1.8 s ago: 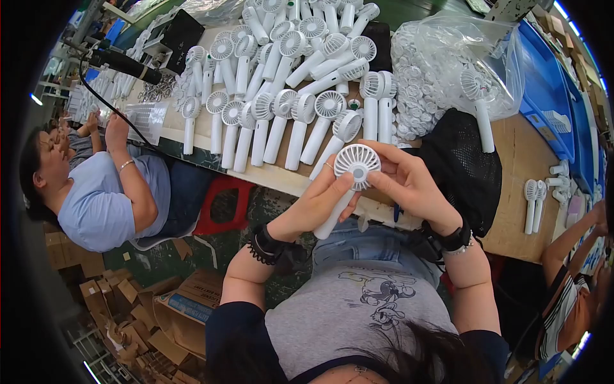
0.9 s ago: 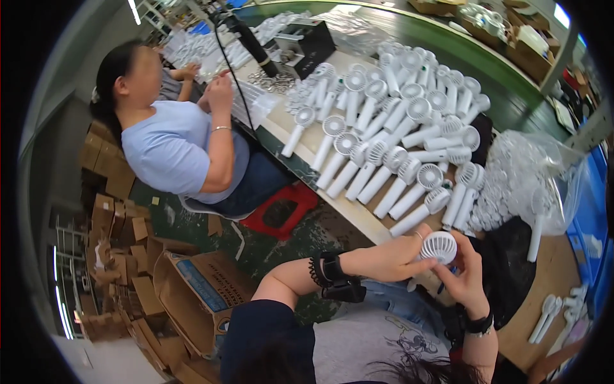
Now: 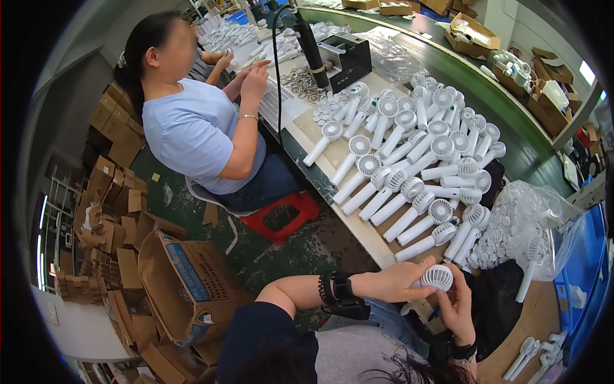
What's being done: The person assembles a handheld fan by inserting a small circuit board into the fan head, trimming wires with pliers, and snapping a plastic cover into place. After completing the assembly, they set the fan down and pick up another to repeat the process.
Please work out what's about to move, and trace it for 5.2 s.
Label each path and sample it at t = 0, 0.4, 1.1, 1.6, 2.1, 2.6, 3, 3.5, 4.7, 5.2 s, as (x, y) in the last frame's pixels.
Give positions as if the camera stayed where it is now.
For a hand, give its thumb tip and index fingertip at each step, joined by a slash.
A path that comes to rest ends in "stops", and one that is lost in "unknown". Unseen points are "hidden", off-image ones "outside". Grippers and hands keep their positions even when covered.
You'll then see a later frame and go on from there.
white handheld fan: (433, 280) (426, 280) (423, 290) (400, 229) (324, 136) (319, 119) (319, 120) hidden (361, 151) (361, 151)
white handheld fan: (428, 243) (428, 243) (428, 243) (428, 243) (428, 243) (428, 243) (428, 243) (428, 243) (440, 276) (448, 276)
left hand: (432, 292)/(428, 272) (428, 289)/(424, 271) (424, 296)/(426, 277) (411, 244)/(413, 214) (332, 147)/(319, 126) (321, 129)/(310, 111) (321, 130)/(308, 113) (348, 144)/(340, 123) (435, 286)/(454, 256) (447, 294)/(457, 258)
right hand: (437, 292)/(446, 266) (431, 289)/(440, 265) (425, 298)/(438, 272) (436, 292)/(455, 257) (443, 297)/(456, 265) (438, 297)/(449, 268) (435, 301)/(445, 272) (431, 301)/(440, 276) (449, 293)/(458, 262) (456, 295)/(473, 285)

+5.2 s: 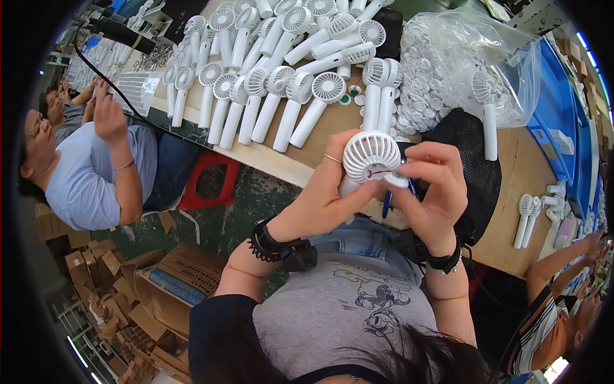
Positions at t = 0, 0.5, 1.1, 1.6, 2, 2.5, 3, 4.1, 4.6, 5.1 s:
white handheld fan: (366, 161) (359, 154) (359, 156) (363, 152) (350, 145) (348, 145) (349, 146) (346, 140) (350, 141) (344, 151)
round white cap with green circuit board: (396, 180) (373, 202) (382, 212) (382, 207) (383, 181) (389, 173) (388, 171) (370, 177) (381, 176) (384, 178)
left hand: (375, 186)/(368, 134) (371, 182)/(351, 122) (369, 187)/(349, 117) (368, 183)/(352, 110) (363, 170)/(332, 105) (358, 167)/(330, 104) (358, 167)/(343, 110) (352, 154)/(352, 105) (355, 165)/(359, 112) (356, 170)/(336, 109)
right hand: (390, 183)/(402, 163) (376, 206)/(375, 217) (376, 217)/(386, 218) (375, 213)/(393, 208) (384, 192)/(396, 168) (380, 176)/(384, 157) (384, 180)/(381, 170) (372, 182)/(371, 174) (381, 179)/(380, 162) (376, 188)/(374, 162)

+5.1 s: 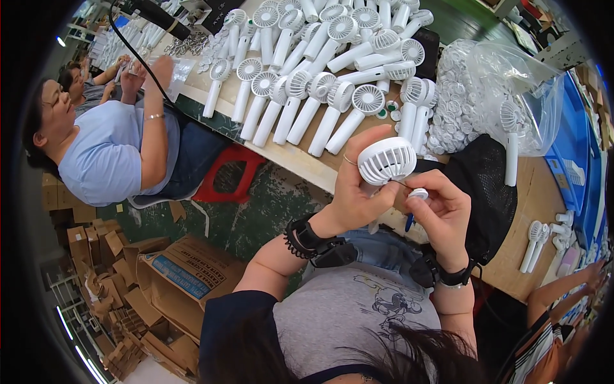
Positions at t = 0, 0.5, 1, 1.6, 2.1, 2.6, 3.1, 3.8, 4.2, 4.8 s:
white handheld fan: (384, 165) (390, 162) (399, 162) (401, 171) (400, 180) (402, 179) (406, 178) (407, 175) stops
round white cap with green circuit board: (417, 195) (413, 201) hidden hidden hidden (413, 208) (415, 200) (413, 190) stops
left hand: (392, 184)/(381, 125) (400, 181)/(388, 127) (404, 184)/(396, 130) (397, 197)/(397, 135) (405, 214)/(399, 138) (404, 208)/(399, 137) (414, 210)/(403, 138) (408, 199)/(405, 145) (409, 196)/(406, 142) (405, 190)/(404, 166)
right hand: (409, 203)/(410, 178) (412, 206)/(409, 189) (417, 206)/(403, 190) (415, 209)/(400, 197) (418, 213)/(405, 202) (418, 218)/(416, 214) (419, 204)/(424, 191) (413, 195)/(423, 183) (411, 197)/(427, 187) (416, 191)/(426, 187)

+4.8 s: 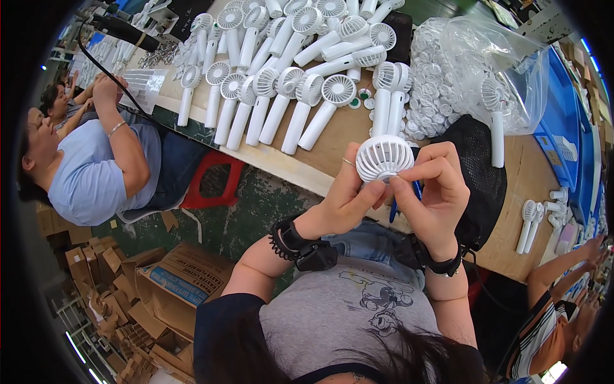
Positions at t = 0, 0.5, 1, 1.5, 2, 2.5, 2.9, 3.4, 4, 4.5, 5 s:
white handheld fan: (383, 163) (380, 163) (382, 164) (396, 164) (389, 163) (382, 166) (382, 163) (379, 169) (347, 175) (351, 177) (371, 189)
round white cap with green circuit board: (387, 177) (384, 178) (385, 175) hidden hidden hidden hidden hidden (366, 156) (372, 162) hidden
left hand: (380, 181)/(378, 156) (379, 180)/(376, 156) (379, 176)/(379, 156) (398, 177)/(398, 141) (392, 180)/(387, 138) (385, 180)/(387, 159) (382, 179)/(380, 157) (377, 184)/(377, 154) (351, 171)/(359, 150) (353, 181)/(362, 151) (367, 219)/(373, 170)
right hand: (392, 182)/(402, 177) (391, 181)/(397, 140) (389, 183)/(388, 149) (410, 176)/(411, 143) (401, 175)/(407, 135) (393, 179)/(399, 142) (391, 178)/(399, 133) (387, 186)/(391, 146) (377, 166)/(373, 133) (376, 179)/(377, 134) (379, 206)/(373, 165)

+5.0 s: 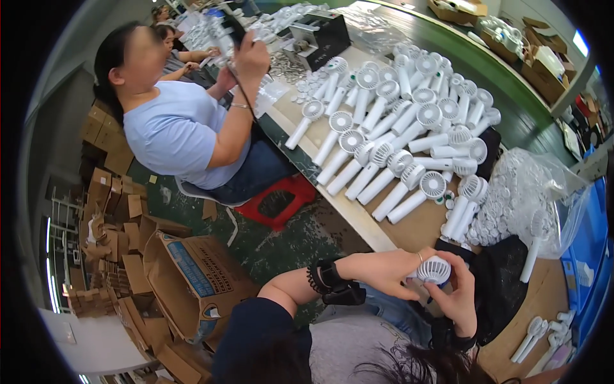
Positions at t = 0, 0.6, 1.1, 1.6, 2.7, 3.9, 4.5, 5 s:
white handheld fan: (430, 272) (427, 277) (420, 281) (416, 285) (422, 285) (423, 284) (432, 262) (437, 258)
round white cap with green circuit board: hidden hidden hidden hidden hidden hidden (452, 245) (450, 259)
left hand: (418, 293)/(437, 257) (420, 299)/(427, 264) (413, 298)/(422, 266) (406, 302)/(426, 264) (414, 303)/(426, 259) (416, 298)/(426, 273) (440, 255)/(449, 249) (438, 264)/(451, 241)
right hand: (428, 287)/(439, 254) (420, 288)/(434, 263) (414, 291)/(427, 270) (410, 295)/(422, 272) (419, 293)/(427, 273) (423, 297)/(431, 269) (463, 253)/(459, 227) (447, 268)/(457, 228)

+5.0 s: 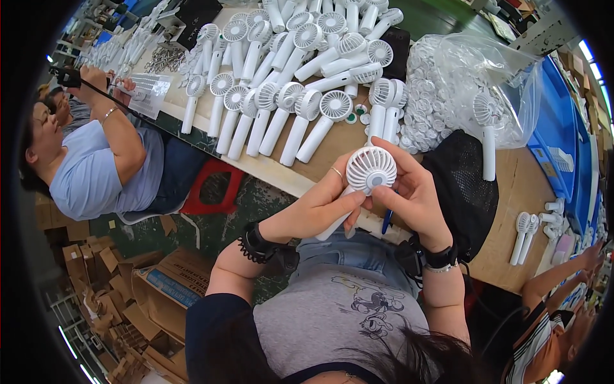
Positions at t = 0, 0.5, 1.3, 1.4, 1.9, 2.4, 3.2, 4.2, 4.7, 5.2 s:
white handheld fan: (360, 185) (365, 186) (368, 186) (367, 184) (363, 185) (376, 197) (391, 217) (384, 215) (381, 206) (374, 193)
round white cap with green circuit board: (377, 180) (368, 198) (378, 195) (377, 191) (378, 192) (389, 208) (405, 232) (402, 241) (397, 227) (397, 219)
left hand: (363, 192)/(372, 160) (361, 201)/(365, 165) (361, 196)/(370, 161) (358, 196)/(368, 161) (362, 199)/(362, 158) (377, 213)/(377, 173) (383, 243)/(384, 175) (376, 242)/(378, 167) (368, 232)/(376, 167) (373, 225)/(374, 165)
right hand: (376, 193)/(373, 143) (366, 210)/(371, 156) (372, 206)/(380, 151) (372, 204)/(386, 151) (373, 202)/(381, 190) (390, 204)/(399, 193) (402, 249)/(420, 222) (381, 247)/(416, 232) (387, 231)/(408, 221) (389, 223)/(402, 210)

